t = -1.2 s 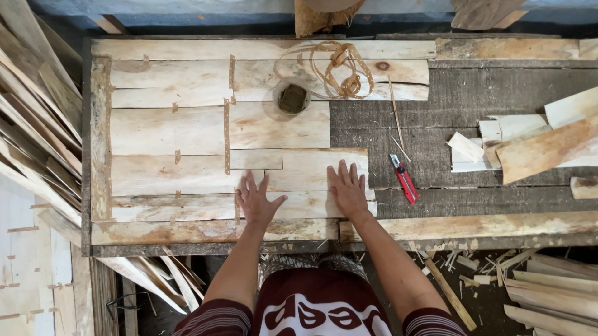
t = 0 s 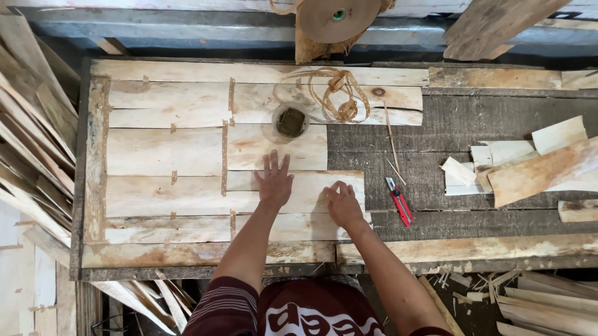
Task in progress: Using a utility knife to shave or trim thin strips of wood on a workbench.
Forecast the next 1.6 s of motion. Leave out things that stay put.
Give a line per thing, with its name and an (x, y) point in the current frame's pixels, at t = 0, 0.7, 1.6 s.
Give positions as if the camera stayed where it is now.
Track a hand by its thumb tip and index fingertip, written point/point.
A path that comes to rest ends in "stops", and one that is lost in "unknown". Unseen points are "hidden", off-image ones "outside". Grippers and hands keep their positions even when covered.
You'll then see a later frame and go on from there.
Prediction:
left hand: (292, 176)/(287, 155) (291, 177)/(286, 154) (283, 183)/(290, 167)
right hand: (330, 202)/(326, 189) (324, 185)/(328, 165) (321, 190)/(329, 169)

